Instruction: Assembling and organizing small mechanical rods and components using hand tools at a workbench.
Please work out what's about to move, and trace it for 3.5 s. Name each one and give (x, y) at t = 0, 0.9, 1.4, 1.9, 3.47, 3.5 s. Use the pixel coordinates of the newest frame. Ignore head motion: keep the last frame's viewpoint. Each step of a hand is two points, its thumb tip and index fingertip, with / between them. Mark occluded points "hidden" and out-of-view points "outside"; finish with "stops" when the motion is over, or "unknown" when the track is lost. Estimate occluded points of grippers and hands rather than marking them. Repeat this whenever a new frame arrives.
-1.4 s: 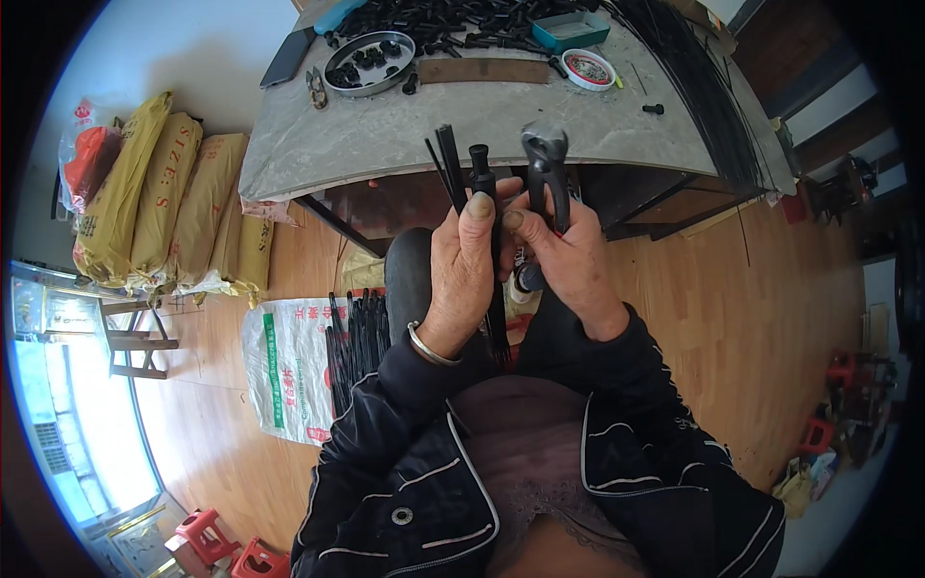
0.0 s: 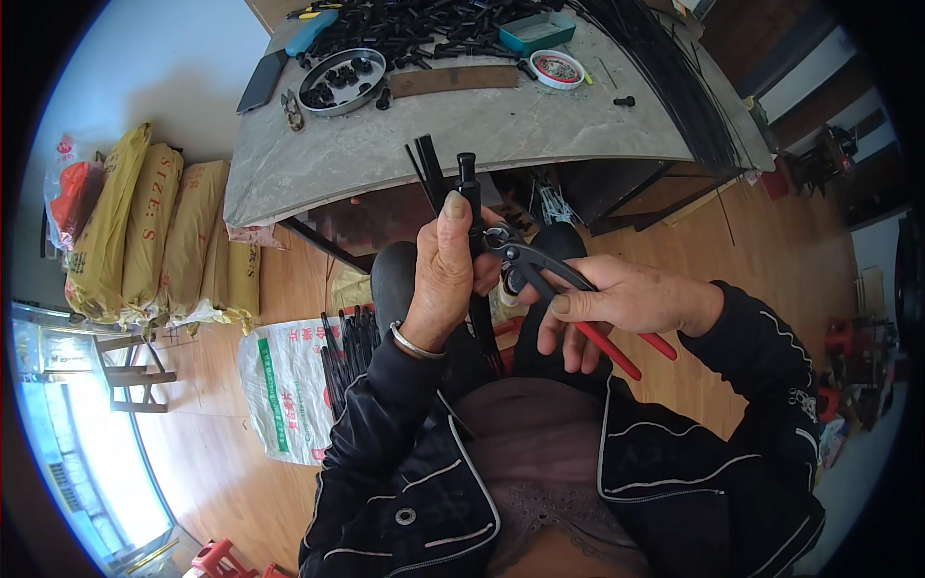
red-handled end-cutting pliers: (556, 286) (573, 284) (581, 278) (518, 127) (516, 120) (516, 120)
bundle of black rods with plastic hub: (465, 246) (461, 255) (475, 254) (440, 246) (491, 259) (490, 260)
left hand: (449, 193)/(501, 229) (440, 194)/(488, 229) (458, 191)/(497, 226) (431, 164)/(445, 192) (484, 215)/(488, 201) (480, 213)/(483, 202)
right hand: (551, 301)/(535, 305) (560, 297)/(554, 308) (554, 300)/(560, 305) (497, 144)/(521, 123) (481, 238)/(490, 224) (480, 239)/(490, 226)

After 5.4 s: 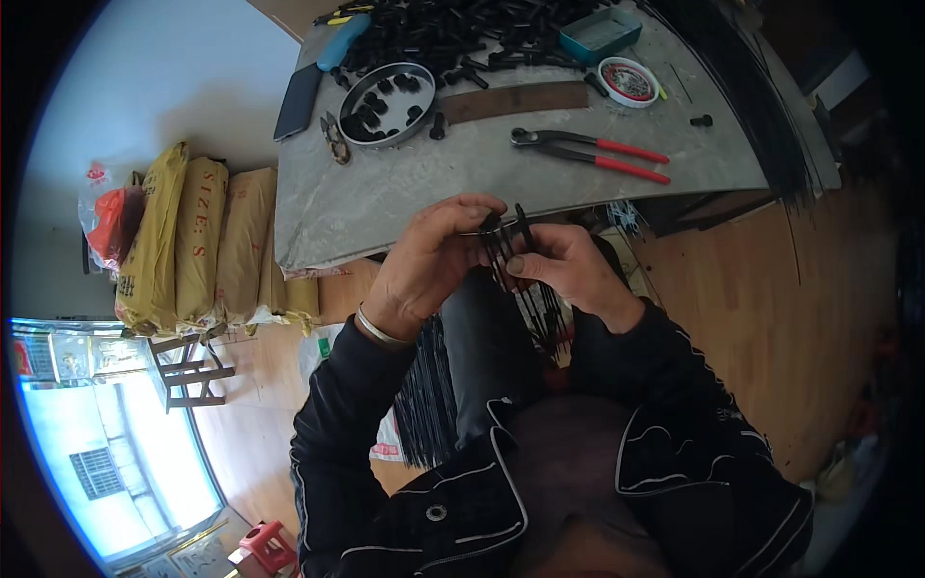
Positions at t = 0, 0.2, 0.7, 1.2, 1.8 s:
bundle of black rods with plastic hub: (526, 282) (530, 293) (544, 299) (545, 298) (547, 323)
left hand: (472, 207)/(502, 203) (478, 225)/(511, 214) (496, 230)/(517, 213) (519, 249)/(518, 211) (544, 292)/(548, 247)
right hand: (511, 262)/(509, 261) (515, 273)/(513, 273) (522, 276)/(522, 277) (539, 260)/(527, 262) (546, 302)/(542, 302)

